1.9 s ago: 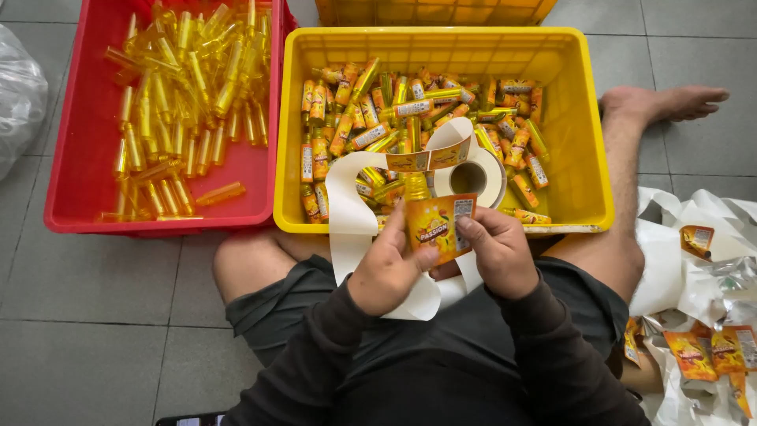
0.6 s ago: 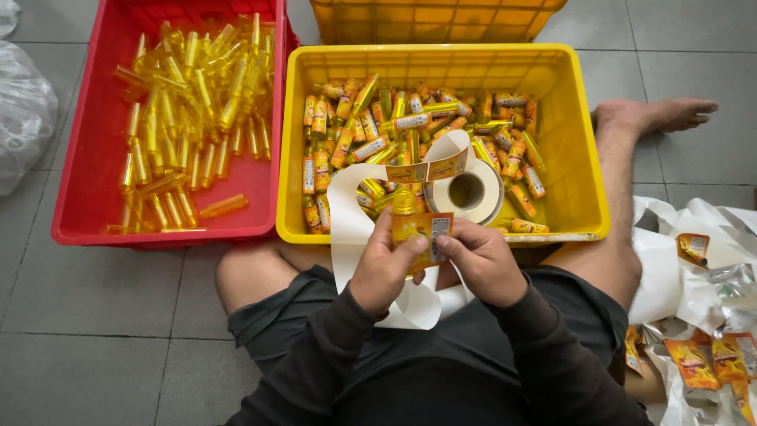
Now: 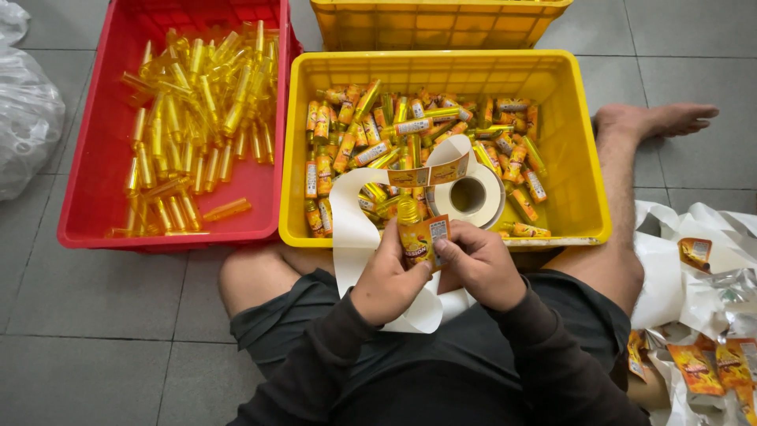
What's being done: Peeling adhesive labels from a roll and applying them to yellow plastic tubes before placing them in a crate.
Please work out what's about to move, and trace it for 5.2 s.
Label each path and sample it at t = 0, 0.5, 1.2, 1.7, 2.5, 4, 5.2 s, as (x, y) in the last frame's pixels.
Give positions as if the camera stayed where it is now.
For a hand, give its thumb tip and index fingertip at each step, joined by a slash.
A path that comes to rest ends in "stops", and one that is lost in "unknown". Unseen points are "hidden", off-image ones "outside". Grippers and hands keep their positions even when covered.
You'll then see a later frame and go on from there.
yellow plastic tube: (413, 237) (407, 235) (388, 233) (380, 246) (458, 188) hidden hidden
orange printed label: (423, 241) (415, 238) (392, 235) (382, 247) (459, 193) hidden hidden
orange printed label: (408, 178) (408, 178) (408, 178) (408, 178) (408, 178) (406, 217) (418, 272)
orange printed label: (448, 172) (448, 172) (448, 172) (448, 172) (448, 172) (421, 188) (405, 228)
left hand: (424, 269)/(417, 213) (429, 256)/(417, 213) (408, 233)/(405, 220) (400, 233)/(392, 241) (381, 212)/(348, 176) (396, 244)/(373, 207) (413, 294)/(416, 252)
right hand: (435, 243)/(433, 257) (426, 252)/(425, 254) (411, 264)/(418, 263) (397, 276)/(410, 262) (466, 214)/(470, 206) (412, 306)/(405, 277) (418, 285)/(411, 259)

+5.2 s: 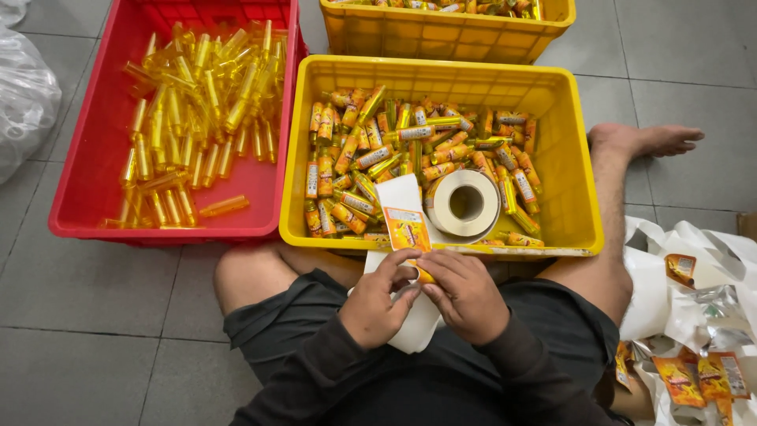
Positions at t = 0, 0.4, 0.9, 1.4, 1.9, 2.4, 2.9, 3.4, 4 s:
orange printed label: (423, 271) (422, 274) (424, 278) (453, 267) (448, 259) (378, 274) (370, 200) (357, 190) (378, 184)
orange printed label: (407, 231) (411, 234) (409, 241) (422, 238) (436, 190) stops
left hand: (416, 294)/(421, 253) (409, 301)/(419, 252) (415, 305)/(426, 257) (395, 307)/(418, 253) (422, 334)/(415, 253) (370, 294)/(364, 240) (307, 212)/(303, 196) (252, 212)/(233, 207) (225, 188)/(217, 185)
right hand: (421, 285)/(415, 260) (419, 296)/(418, 265) (424, 295)/(417, 272) (468, 262)/(461, 272) (463, 274)/(445, 254) (407, 270)/(398, 275) (395, 203)/(392, 211) (379, 203)/(375, 205) (397, 202)/(391, 201)

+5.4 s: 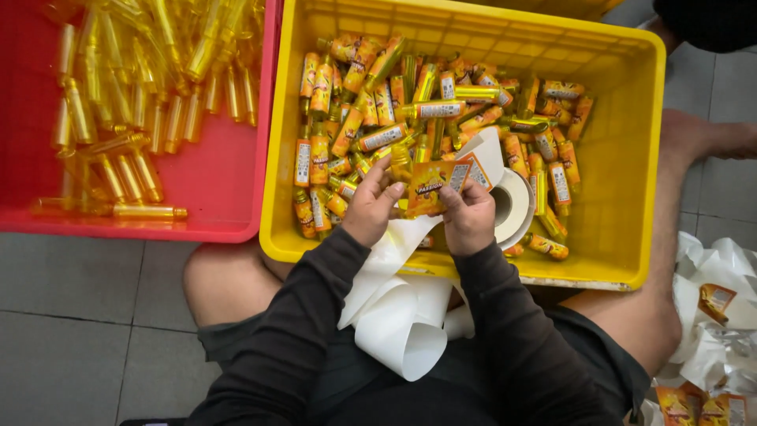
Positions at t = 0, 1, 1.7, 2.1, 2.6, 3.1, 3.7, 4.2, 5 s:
orange printed label: (438, 187) (427, 190) (423, 192) (423, 191) (420, 189) (416, 192) (415, 191) (412, 191) (404, 192)
left hand: (398, 184)/(391, 155) (382, 180)/(387, 156) (386, 180)/(394, 157) (388, 180)/(399, 157) (413, 206)/(416, 167) (387, 179)/(396, 160) (411, 203)/(406, 171) (393, 181)/(393, 160) (401, 192)/(395, 162)
right hand: (442, 188)/(446, 189) (433, 187)/(438, 194) (430, 190)/(433, 194) (429, 190)/(432, 194) (434, 184)/(430, 196) (432, 183)/(427, 197) (433, 182)/(427, 195) (432, 183)/(426, 197) (422, 189)/(415, 196)

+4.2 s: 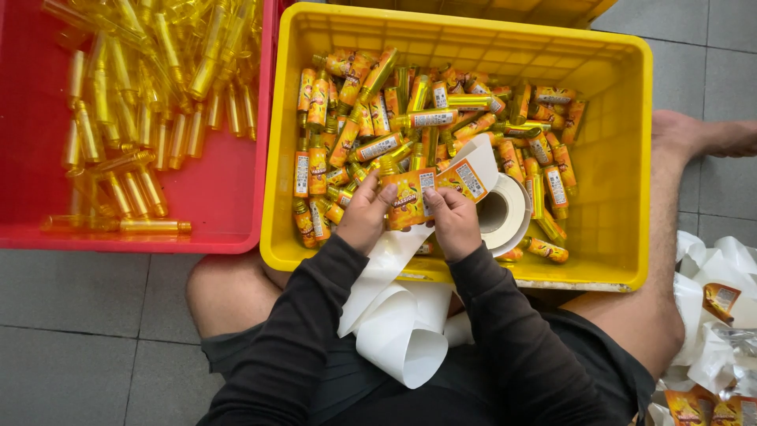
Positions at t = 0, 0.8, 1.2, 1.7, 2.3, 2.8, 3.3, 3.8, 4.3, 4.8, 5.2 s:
label roll with white backing strip: (492, 213) (492, 213) (492, 213) (492, 213) (492, 213) (492, 213) (492, 213) (492, 213) (492, 213) (497, 216) (508, 216)
yellow plastic tube: (395, 193) (388, 192) (394, 191) (383, 192) (383, 188) (379, 188) (371, 192) (371, 190) (378, 187) (321, 158) (328, 151)
orange printed label: (409, 198) (401, 199) (406, 198) (394, 199) (394, 190) (386, 194) (376, 201) (375, 201) (379, 191) (322, 161) (328, 155)
orange printed label: (461, 182) (461, 182) (461, 182) (461, 182) (461, 182) (461, 182) (461, 182) (461, 182) (461, 182) (454, 193) (484, 207)
left hand: (390, 189)/(390, 168) (399, 198)/(392, 169) (403, 198)/(395, 167) (389, 183)/(391, 172) (393, 197)/(373, 162) (383, 189)/(380, 170) (373, 180)/(373, 169) (378, 179)/(379, 168) (397, 213)/(371, 161) (366, 185)/(302, 146) (424, 208)/(414, 177)
right hand: (428, 190)/(424, 203) (419, 195)/(413, 203) (423, 193)/(416, 201) (412, 203)/(404, 206) (416, 198)/(410, 202) (407, 205)/(404, 207) (413, 203)/(409, 201) (414, 203)/(410, 201) (412, 202)/(409, 201) (436, 189)/(431, 189) (458, 193)/(464, 186)

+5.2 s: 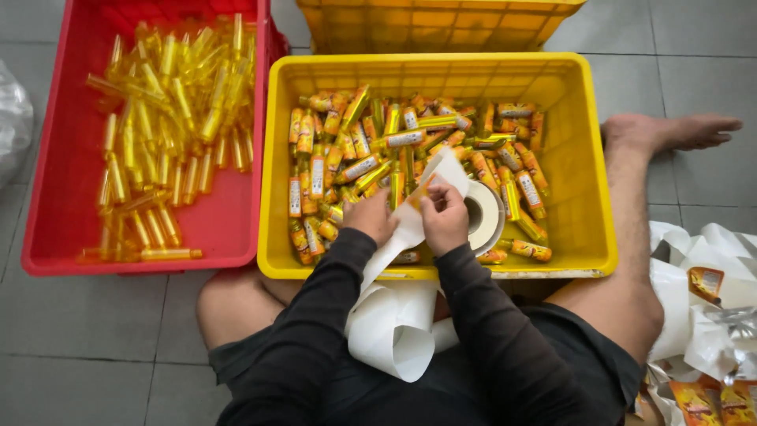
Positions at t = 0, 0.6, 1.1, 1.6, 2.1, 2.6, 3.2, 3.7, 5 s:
label roll with white backing strip: (472, 217) (460, 211) (454, 219) (448, 212) stops
orange printed label: (423, 193) (398, 202) (471, 178) (225, 220) (244, 179) (343, 208) (386, 211) (405, 201) (390, 206)
yellow plastic tube: (192, 179) (192, 179) (192, 179) (192, 179) (192, 179) (183, 166) (182, 207) (189, 179) (367, 199)
left hand: (398, 217)/(388, 192) (374, 242)/(380, 235) (323, 241)/(321, 189) (237, 244)/(192, 194) (184, 194)/(177, 180) (203, 194)/(179, 177) (217, 217)/(204, 205) (207, 177)/(177, 161) (367, 216)/(369, 194)
right hand: (422, 199)/(427, 192) (389, 224)/(391, 210) (501, 170)/(485, 175) (276, 225)/(283, 172) (259, 180)/(270, 197) (357, 209)/(357, 219) (401, 217)/(397, 222) (417, 209)/(413, 205) (393, 206)/(397, 202)

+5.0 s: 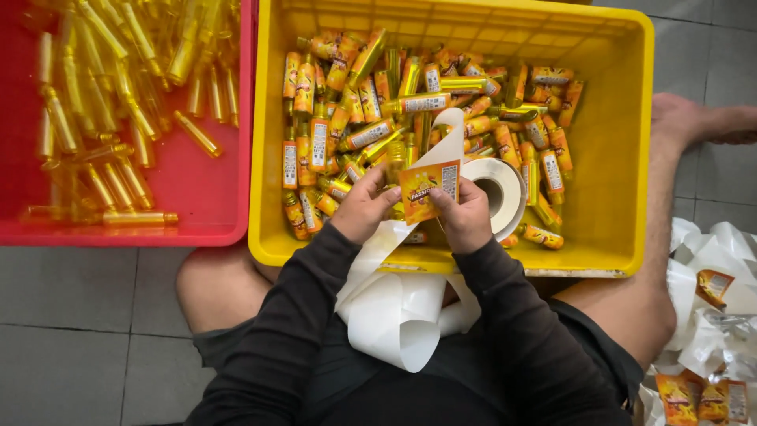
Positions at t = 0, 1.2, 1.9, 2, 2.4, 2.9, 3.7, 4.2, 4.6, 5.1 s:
orange printed label: (429, 191) (423, 193) (421, 191) (420, 191) (418, 188) (417, 190) (412, 183) (413, 184) stops
yellow plastic tube: (396, 175) (400, 178) (400, 179) (401, 179) (400, 181) (400, 183) (395, 177) (400, 179) (405, 183) (411, 184)
left hand: (395, 194)/(398, 168) (390, 181)/(407, 167) (390, 182)/(405, 161) (395, 182)/(408, 156) (413, 214)/(405, 167) (408, 197)/(406, 167) (410, 209)/(406, 164) (405, 192)/(406, 164) (406, 197)/(408, 168) (410, 199)/(413, 174)

